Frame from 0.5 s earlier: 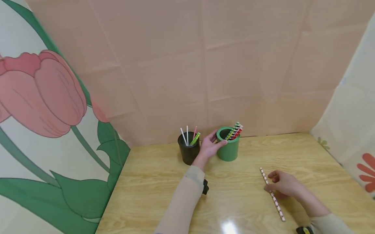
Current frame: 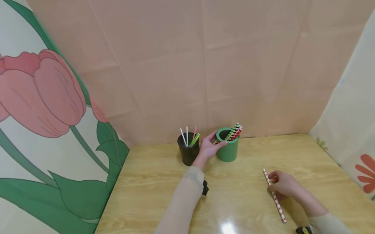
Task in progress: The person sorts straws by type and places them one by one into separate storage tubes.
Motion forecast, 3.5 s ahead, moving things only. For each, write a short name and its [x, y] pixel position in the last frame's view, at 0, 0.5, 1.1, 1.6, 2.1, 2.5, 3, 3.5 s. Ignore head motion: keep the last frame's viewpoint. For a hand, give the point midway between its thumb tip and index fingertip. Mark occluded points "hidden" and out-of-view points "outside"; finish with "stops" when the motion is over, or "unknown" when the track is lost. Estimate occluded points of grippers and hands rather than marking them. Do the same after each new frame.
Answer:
white paper straw with red pattern: [275, 196] [278, 193] [276, 182] [273, 170] [273, 149] [266, 134] [245, 129] hidden
right hand: [276, 183] [278, 182] [280, 171] [279, 159] [279, 144] [273, 130] [250, 125] unknown

